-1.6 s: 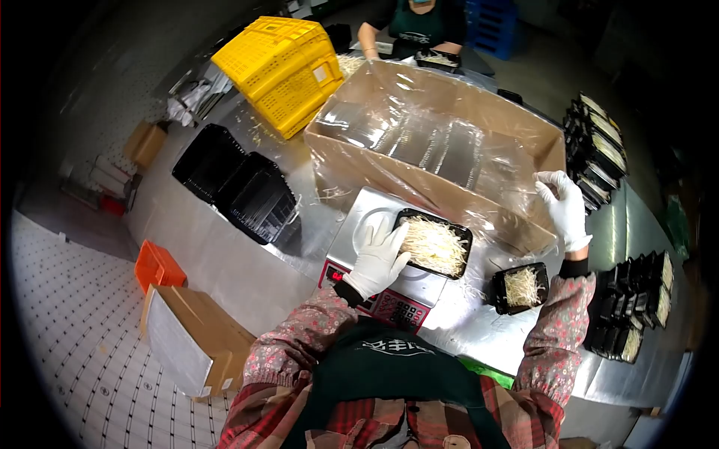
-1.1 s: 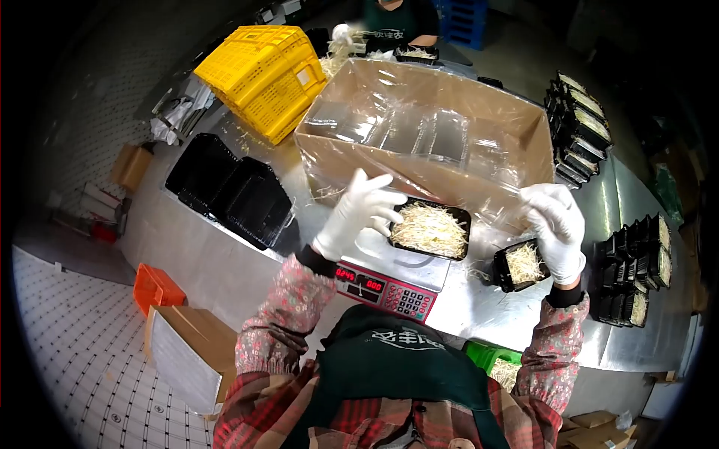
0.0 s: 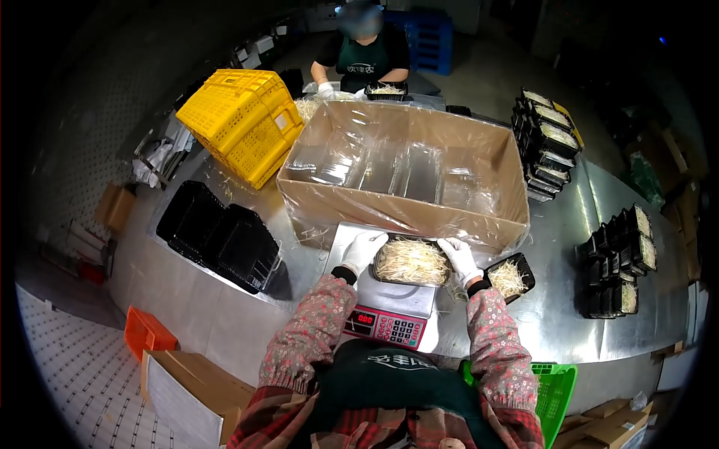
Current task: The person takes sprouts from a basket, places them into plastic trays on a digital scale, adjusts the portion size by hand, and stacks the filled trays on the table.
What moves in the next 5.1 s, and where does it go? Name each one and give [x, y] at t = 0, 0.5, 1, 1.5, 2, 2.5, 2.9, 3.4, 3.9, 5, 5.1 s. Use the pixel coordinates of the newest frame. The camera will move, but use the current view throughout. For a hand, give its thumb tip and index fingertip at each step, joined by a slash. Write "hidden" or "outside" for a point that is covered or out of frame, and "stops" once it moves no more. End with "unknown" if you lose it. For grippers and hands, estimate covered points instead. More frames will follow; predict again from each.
black plastic tray of sprouts: [411, 262] [412, 261] [410, 258] [409, 261] [529, 299] [638, 293] stops
clear plastic lid: [411, 259] [412, 260] [410, 257] [409, 259] [530, 298] [639, 293] stops
left hand: [383, 234]/[383, 234] [381, 266]/[378, 267] [379, 270]/[379, 277] [405, 277]/[415, 288] [434, 280]/[437, 290] [426, 257]/[427, 261] [319, 230]/[297, 219] [444, 273]/[448, 242] [507, 402]/[529, 394] [477, 448]/[449, 442] [479, 444]/[450, 442]
right hand: [438, 242]/[436, 243] [444, 276]/[450, 278] [444, 268]/[451, 275] [397, 240]/[406, 222] [547, 311]/[545, 308] [637, 305]/[634, 305] [641, 311]/[634, 310] [538, 387]/[549, 382] outside [489, 446]/outside [488, 446]/outside

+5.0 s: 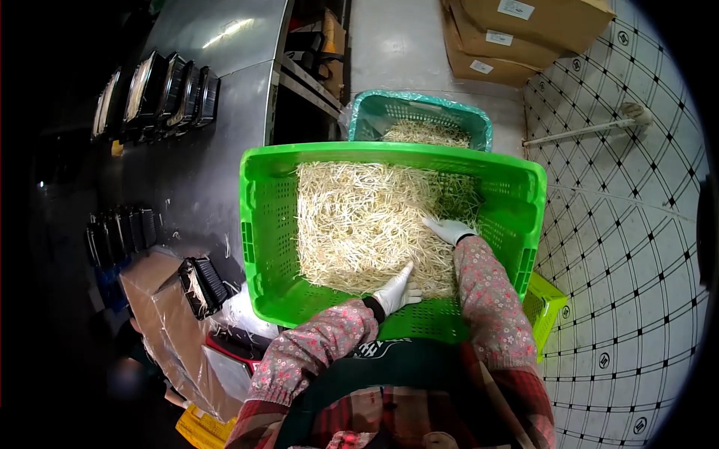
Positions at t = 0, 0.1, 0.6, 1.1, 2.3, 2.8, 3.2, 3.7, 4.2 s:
left hand: [411, 259]/[413, 278] [407, 254]/[413, 277] [404, 249]/[425, 255] [415, 240]/[441, 235] [272, 273]/[285, 265] [290, 260]/[298, 249] [326, 250]/[325, 225] [318, 260]/[320, 249] [324, 268]/[329, 249]
right hand: [423, 220]/[441, 226] [422, 225]/[440, 232] [415, 255]/[434, 239] [427, 271]/[457, 246] [433, 214]/[442, 190] [377, 231]/[374, 167] [385, 237]/[387, 207] [391, 238]/[386, 229] [377, 251]/[370, 241]

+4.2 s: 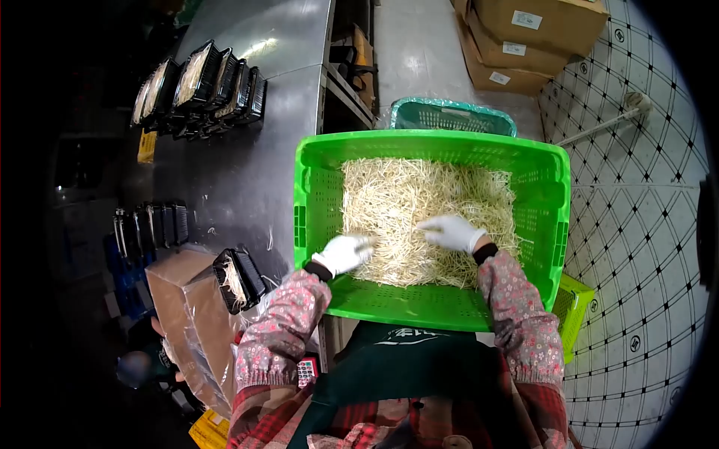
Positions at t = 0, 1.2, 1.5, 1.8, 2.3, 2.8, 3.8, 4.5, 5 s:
black plastic tray of sprouts: [237, 281] [237, 281] [237, 281] [237, 281] [237, 281] [237, 281] [237, 281] [232, 299] [251, 379]
handful of pale sprouts: hidden hidden hidden hidden hidden [419, 196] [395, 222] [402, 217] [218, 355]
left hand: [374, 254]/[378, 237] [356, 261]/[369, 243] [376, 273]/[381, 231] [384, 243]/[389, 191] [369, 248]/[366, 232] [358, 244]/[348, 222] [249, 324]/[249, 320] [242, 326]/[236, 330] [257, 402]/[251, 398]
right hand: [426, 234]/[418, 228] [430, 210]/[423, 179] [409, 229]/[415, 178] [417, 246]/[420, 193] [456, 212]/[454, 197] [414, 214]/[419, 179] [394, 240]/[398, 200] [410, 233]/[413, 198] [237, 355]/[207, 332]

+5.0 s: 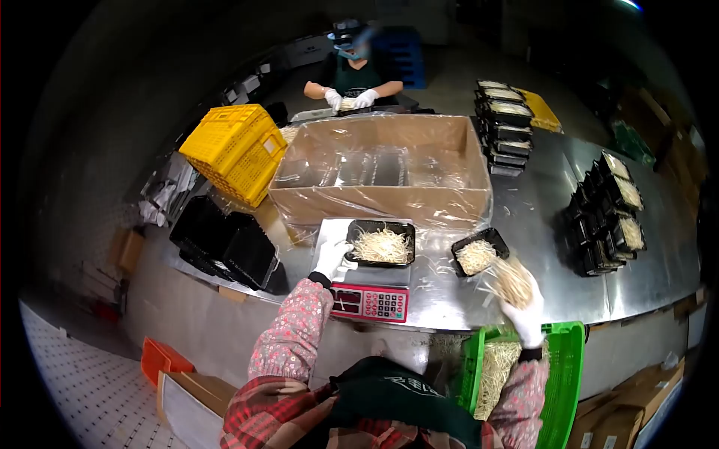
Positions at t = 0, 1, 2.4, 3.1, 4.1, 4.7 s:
handful of pale sprouts: [510, 282] [385, 236] stops
left hand: [351, 246]/[352, 236] [373, 235]/[372, 216] [385, 247]/[380, 215] [356, 264]/[349, 222] [330, 243]/[318, 212] [384, 251]/[378, 216]
right hand: [502, 299]/[519, 267] [407, 249]/[408, 234] [409, 237]/[411, 233] [461, 244]/[465, 226] [453, 237]/[451, 209] [379, 246]/[380, 223]

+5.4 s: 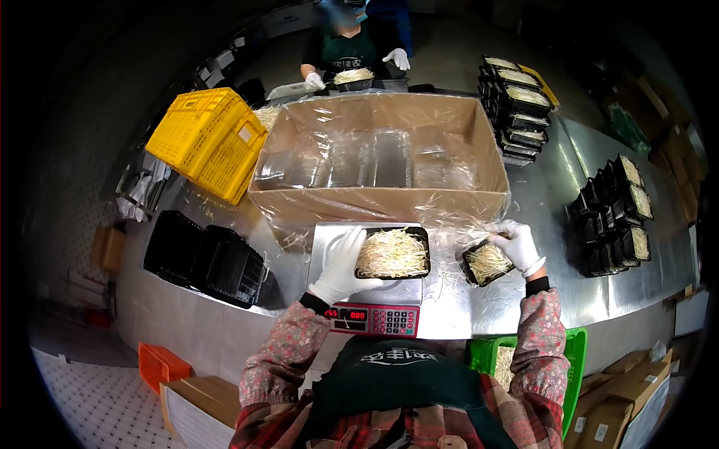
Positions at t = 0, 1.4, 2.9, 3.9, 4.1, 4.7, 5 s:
clear plastic lid: hidden [432, 163] [313, 258] [315, 254] [318, 254] [309, 251] [307, 251]
left hand: [378, 280]/[364, 232] [383, 263]/[362, 230] [277, 243]/[280, 227] [290, 255]/[294, 241] [297, 252]/[302, 239] [286, 260]/[289, 245] [287, 257]/[290, 243]
right hand: [490, 240]/[488, 230] [428, 163]/[434, 140] [386, 241]/[384, 204] [391, 236]/[389, 219] [371, 238]/[374, 236] [363, 265]/[357, 265] [356, 264]/[357, 262]

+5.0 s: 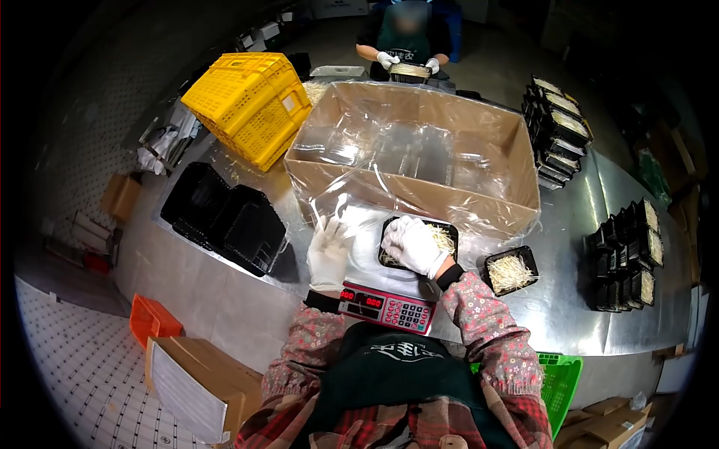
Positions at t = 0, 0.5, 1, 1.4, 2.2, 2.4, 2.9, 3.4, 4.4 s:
clear plastic lid: [340, 228] [339, 227] [365, 239] [393, 225] [424, 244] stops
left hand: [320, 230]/[325, 217] [314, 228]/[320, 214] [344, 225]/[350, 209] [347, 224]/[353, 209] [400, 213]/[397, 204] [393, 220]/[390, 216] [392, 223]/[394, 222] [384, 245]/[381, 247] [420, 268]/[435, 283]
right hand: [389, 250]/[390, 248] [454, 209]/[454, 208] [417, 260]/[415, 225] [433, 245]/[430, 222] [447, 224]/[448, 219] [451, 229]/[449, 226] [445, 229]/[444, 236] [453, 254]/[458, 255] [390, 230]/[400, 204]

